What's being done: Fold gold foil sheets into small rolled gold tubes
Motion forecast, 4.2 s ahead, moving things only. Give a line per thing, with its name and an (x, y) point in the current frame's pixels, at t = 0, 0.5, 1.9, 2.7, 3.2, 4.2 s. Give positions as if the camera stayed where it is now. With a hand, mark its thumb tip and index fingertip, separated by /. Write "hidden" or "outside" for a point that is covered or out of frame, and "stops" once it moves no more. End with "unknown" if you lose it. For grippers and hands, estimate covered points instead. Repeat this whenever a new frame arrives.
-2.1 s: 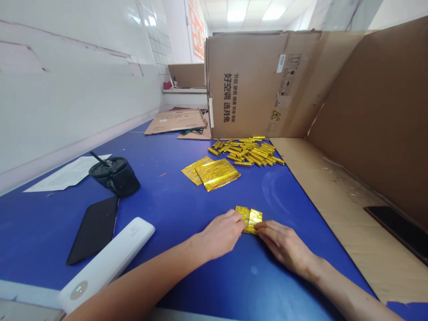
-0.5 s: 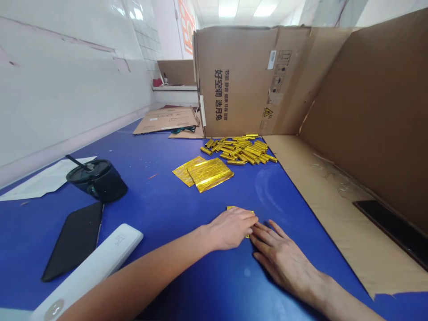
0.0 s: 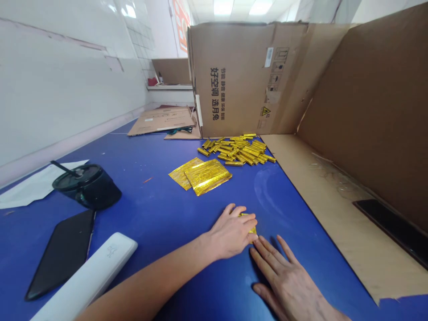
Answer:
small folded gold foil sheet: (246, 226) (241, 221) (240, 223) (235, 221) stops
left hand: (257, 235)/(258, 225) (254, 237)/(254, 217) (252, 230)/(245, 195) (227, 220)/(226, 224) (228, 230)/(235, 222) (238, 234)/(247, 227)
right hand: (257, 286)/(245, 251) (252, 274)/(244, 238) (254, 253)/(241, 231) (246, 228)/(237, 214) (246, 229)/(237, 216) (247, 227)/(238, 209)

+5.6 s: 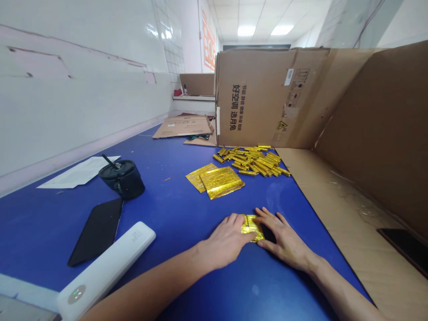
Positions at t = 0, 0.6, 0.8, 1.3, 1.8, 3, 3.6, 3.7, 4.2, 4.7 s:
small folded gold foil sheet: (250, 228) (249, 227) (248, 227) (249, 225) (249, 225) (251, 238) stops
left hand: (246, 240)/(258, 238) (247, 244)/(254, 242) (252, 249)/(251, 241) (251, 243)/(253, 239) (246, 233)/(255, 236) (249, 240)/(257, 229) (247, 241)/(248, 235) (246, 242)/(246, 237) stops
right hand: (259, 242)/(253, 220) (260, 238)/(258, 244) (259, 238)/(256, 242) (258, 236)/(255, 241) (260, 238)/(253, 239) (266, 233)/(254, 235) (260, 241)/(253, 223) (261, 239)/(255, 220) (260, 245)/(251, 223) (259, 224)/(260, 229)

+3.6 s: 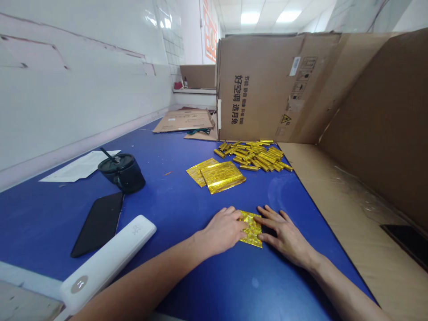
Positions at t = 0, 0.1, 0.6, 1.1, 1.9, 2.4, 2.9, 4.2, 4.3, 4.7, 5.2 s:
left hand: (247, 236)/(248, 229) (246, 236)/(246, 231) (246, 239)/(246, 231) (245, 238)/(243, 231) (244, 237)/(246, 225) (245, 237)/(247, 223) (244, 238)/(248, 226) (244, 238)/(246, 228) (244, 237)/(247, 227) (244, 238)/(246, 228) (252, 273)/(253, 232)
right hand: (260, 236)/(253, 218) (262, 233)/(255, 215) (260, 239)/(251, 218) (260, 219)/(261, 223) (258, 214)/(257, 221) (255, 215)/(260, 225) (258, 218)/(263, 223) (264, 230)/(262, 233) (263, 229)/(257, 221) (259, 233)/(246, 218) (262, 230)/(249, 215)

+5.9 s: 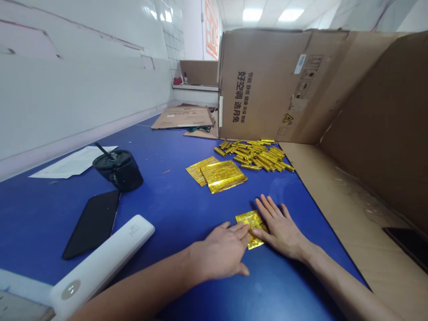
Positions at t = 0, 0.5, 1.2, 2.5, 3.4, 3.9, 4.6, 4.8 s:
small folded gold foil sheet: (253, 229) (254, 230) (252, 230) (250, 222) (247, 221) (250, 219) stops
left hand: (252, 276)/(255, 234) (251, 277)/(253, 235) (251, 278)/(253, 236) (258, 264)/(254, 236) (253, 267)/(254, 234) (246, 240)/(254, 230) (245, 227)/(246, 232) (245, 226)/(246, 230)
right hand: (255, 229)/(257, 201) (256, 211)/(259, 197) (256, 206)/(258, 195) (263, 209)/(260, 211) (255, 229)/(247, 210) (258, 235)/(253, 238) (261, 231)/(255, 237) (259, 235)/(252, 234)

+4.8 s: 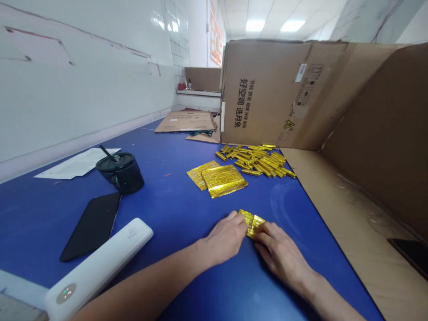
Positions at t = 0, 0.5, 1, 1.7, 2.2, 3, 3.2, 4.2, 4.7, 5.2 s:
left hand: (244, 232)/(246, 237) (244, 230)/(246, 234) (241, 228)/(243, 234) (239, 224)/(240, 225) (238, 225)/(241, 225) (245, 242)/(242, 239) (249, 250)/(246, 241) (247, 251)/(242, 244) (248, 257)/(243, 246) (247, 258)/(241, 242)
right hand: (258, 242)/(251, 241) (260, 233)/(251, 234) (262, 234)/(256, 238) (262, 234)/(258, 240) (263, 235)/(259, 239) (263, 244)/(260, 247) (262, 241)/(259, 242) (258, 259)/(251, 242) (252, 263)/(243, 241) (257, 264)/(251, 249)

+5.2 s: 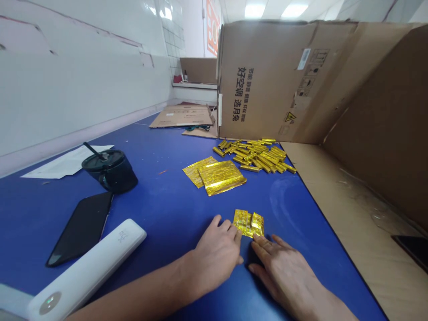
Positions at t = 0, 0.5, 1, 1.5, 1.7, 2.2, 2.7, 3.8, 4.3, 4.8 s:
small folded gold foil sheet: (248, 224) (248, 223) (248, 222) (249, 222) (249, 225) (248, 232) (248, 234) (256, 227) stops
left hand: (245, 259)/(239, 241) (246, 260)/(240, 240) (242, 233)/(243, 234) (240, 226)/(245, 230) (242, 223)/(245, 225) (244, 225)/(242, 230) (244, 226)/(243, 229) (247, 223)/(246, 229) (250, 227)/(249, 231) (247, 225)/(250, 228)
right hand: (255, 264)/(249, 249) (257, 246)/(247, 232) (260, 238)/(248, 233) (260, 231)/(251, 230) (259, 228)/(253, 229) (259, 228)/(255, 234) (260, 228)/(256, 233) (264, 224)/(259, 219) (268, 223)/(265, 230) (269, 222)/(266, 231)

